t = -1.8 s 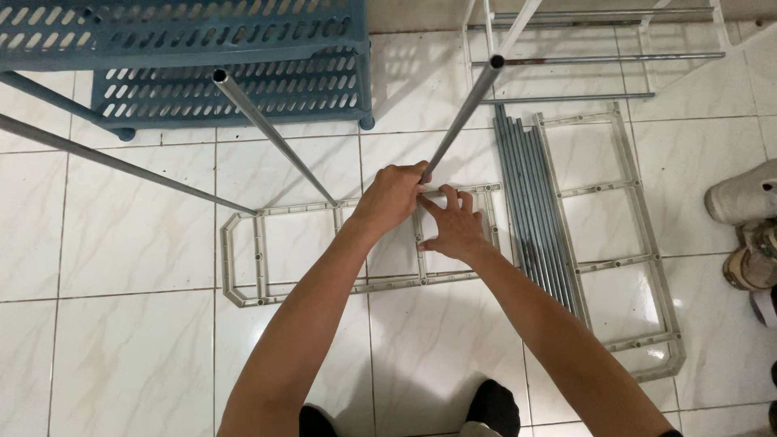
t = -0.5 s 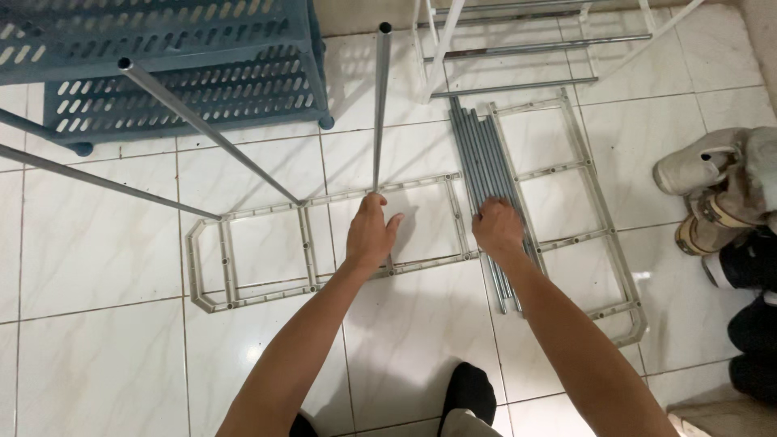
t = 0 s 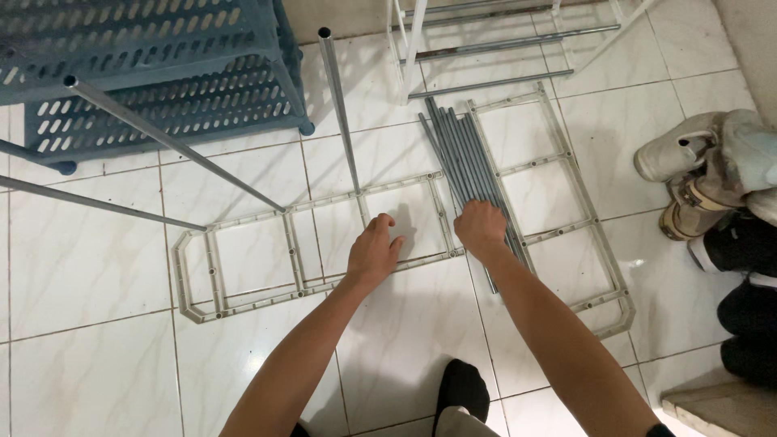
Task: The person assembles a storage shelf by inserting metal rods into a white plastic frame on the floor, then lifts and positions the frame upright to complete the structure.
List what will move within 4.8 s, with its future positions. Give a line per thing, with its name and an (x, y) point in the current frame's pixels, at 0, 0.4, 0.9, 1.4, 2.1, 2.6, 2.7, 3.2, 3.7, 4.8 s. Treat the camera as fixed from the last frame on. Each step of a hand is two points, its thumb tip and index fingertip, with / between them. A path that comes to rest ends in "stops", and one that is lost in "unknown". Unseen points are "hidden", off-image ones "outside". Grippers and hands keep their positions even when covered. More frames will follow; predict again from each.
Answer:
gray metal rod: (463, 204) (456, 195) (466, 114) (528, 73) (528, 64) (516, 64) (510, 66) (490, 65) (478, 85) (478, 85)
left hand: (401, 239)/(388, 224) (405, 234)/(395, 218) (412, 223)/(403, 208) (413, 225)/(398, 190) (411, 229)/(395, 194) (410, 229)/(395, 194) (410, 229)/(395, 194) (411, 228)/(396, 193) (408, 233)/(398, 199) (419, 288)/(413, 253)
right hand: (463, 218)/(472, 221) (454, 204)/(458, 185) (480, 177)/(473, 165) (471, 145)/(468, 132) (474, 140)/(468, 130) (470, 142)/(463, 130) (468, 141)/(460, 133) (456, 140)/(451, 136) (456, 184)/(463, 177) (469, 232)/(472, 231)

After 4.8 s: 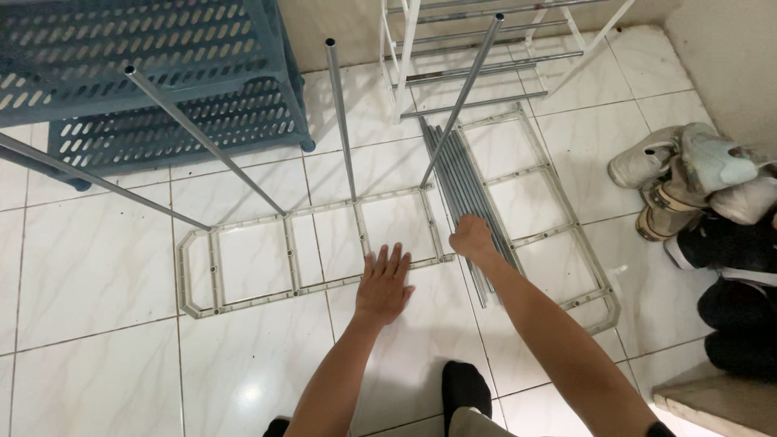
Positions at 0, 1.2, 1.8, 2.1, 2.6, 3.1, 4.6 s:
gray metal rod: (456, 225) (519, 161) (486, 142) (495, 143) (481, 144) (480, 151) (480, 151)
left hand: (413, 287)/(406, 254) (411, 273)/(407, 245) (412, 271)/(407, 243) (413, 272)/(407, 243) (412, 271)/(407, 242) (410, 271)/(406, 242) (365, 263)/(352, 231)
right hand: (457, 235)/(461, 234) (460, 202)/(453, 199) (447, 196)/(440, 192) (450, 196)/(446, 192) (439, 199)/(438, 196) (437, 221)/(446, 206) (425, 257)/(432, 250)

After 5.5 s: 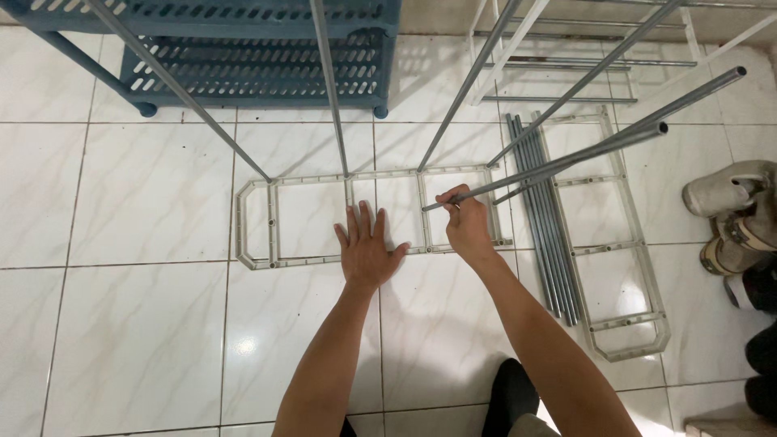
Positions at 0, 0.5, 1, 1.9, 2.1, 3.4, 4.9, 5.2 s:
gray metal rod: (544, 169) (524, 147) (509, 146) (495, 134) (497, 136) (490, 150) (500, 142) (500, 142)
gray metal rod: hidden hidden hidden hidden hidden hidden (529, 190) (633, 177)
left hand: (408, 245)/(379, 209) (407, 246)/(380, 209) (407, 245)/(381, 210) (407, 244)/(380, 210) (407, 243)/(381, 210) (405, 240)/(380, 210) (493, 254)/(489, 228) (501, 229)/(506, 199)
right hand: (455, 206)/(445, 198) (452, 205)/(439, 199) (450, 205)/(437, 201) (436, 201)/(433, 197) (432, 203)/(429, 200) (429, 208)/(426, 205) (520, 226)/(524, 228) (508, 204)/(512, 203)

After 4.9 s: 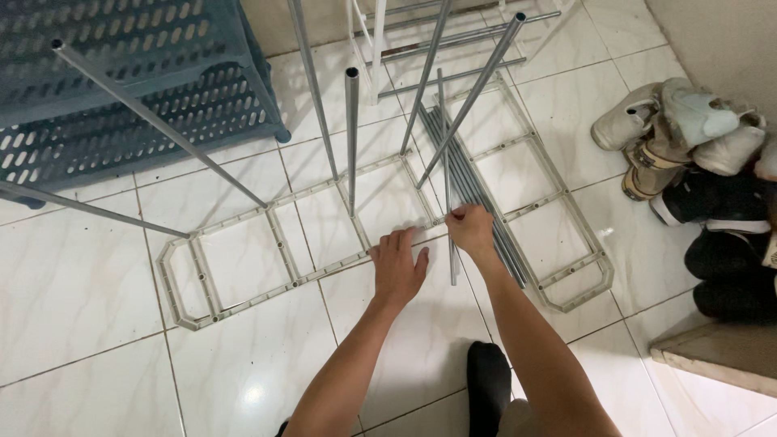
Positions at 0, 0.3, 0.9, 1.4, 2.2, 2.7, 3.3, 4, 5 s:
gray metal rod: (447, 177) (519, 152) (396, 206) (196, 223) (161, 252) (192, 226) (186, 221) (182, 221) (199, 212)
left hand: (424, 252)/(414, 228) (418, 229)/(414, 198) (315, 254)/(322, 248) (267, 247)/(264, 236) (265, 253)/(263, 251) (270, 245)/(263, 245) (262, 248)/(264, 240) (265, 244)/(260, 241) (447, 234)/(439, 228)
right hand: (449, 214)/(454, 215) (422, 201)/(427, 198) (329, 251)/(335, 238) (302, 286)/(288, 255) (299, 288)/(288, 254) (303, 287)/(287, 253) (298, 286)/(286, 252) (295, 286)/(283, 250) (477, 212)/(481, 214)

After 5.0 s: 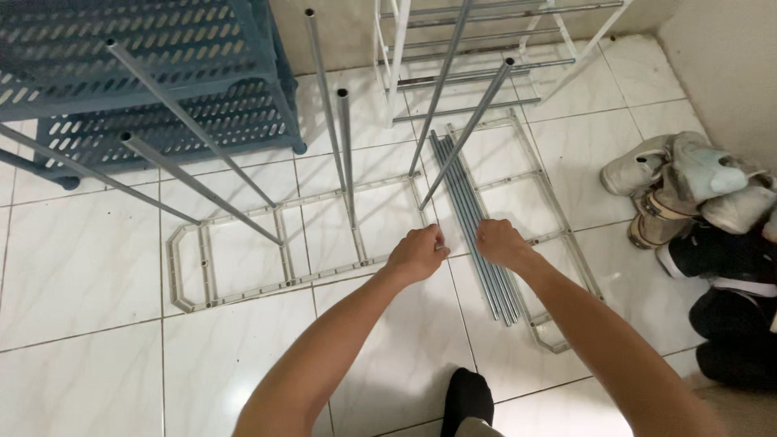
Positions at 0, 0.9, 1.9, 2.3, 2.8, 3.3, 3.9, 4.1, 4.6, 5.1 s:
gray metal rod: (472, 237) (463, 215) (380, 223) (177, 186) (57, 226) (66, 234) (110, 216) (117, 219) (130, 216) (111, 225)
left hand: (447, 251)/(440, 245) (450, 245)/(445, 238) (295, 267)/(310, 258) (221, 266)/(227, 264) (167, 260)/(169, 254) (169, 260)/(171, 254) (182, 257)/(181, 253) (185, 256)/(185, 251) (193, 253)/(187, 247) (239, 281)/(219, 276)
right hand: (479, 235)/(483, 238) (450, 238)/(464, 245) (342, 306)/(332, 280) (279, 297)/(266, 280) (228, 297)/(226, 258) (230, 308)/(229, 263) (231, 309)/(229, 265) (231, 309)/(230, 265) (229, 310)/(228, 264) (262, 307)/(259, 286)

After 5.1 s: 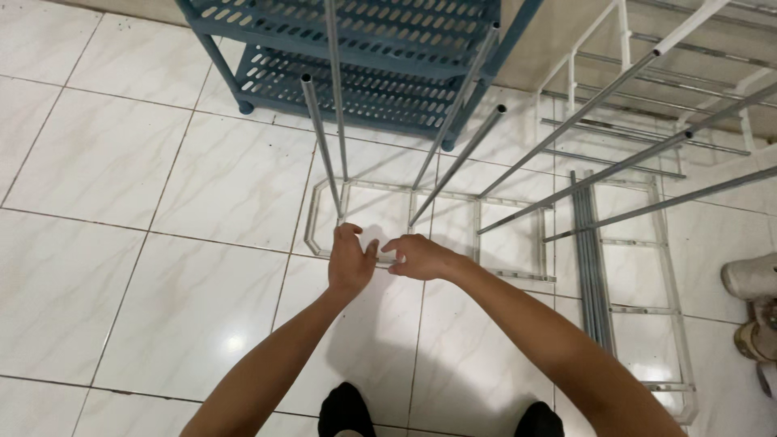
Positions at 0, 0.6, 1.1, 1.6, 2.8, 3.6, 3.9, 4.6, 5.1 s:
gray metal rod: hidden hidden (570, 264) (567, 260) (698, 230) (676, 241) (656, 239) (642, 201) (636, 224)
left hand: (374, 242)/(358, 230) (515, 277)/(512, 276) (540, 273)/(539, 265) (510, 288)/(516, 273) (475, 271)/(486, 259) (471, 264)/(486, 252) stops
right hand: (389, 272)/(385, 252) (546, 291)/(555, 296) (566, 280)/(574, 280) (562, 282)/(572, 283) (594, 252)/(594, 249) (591, 257)/(588, 253) (587, 254)/(583, 250) (586, 241)/(576, 238) (576, 247)/(570, 246)

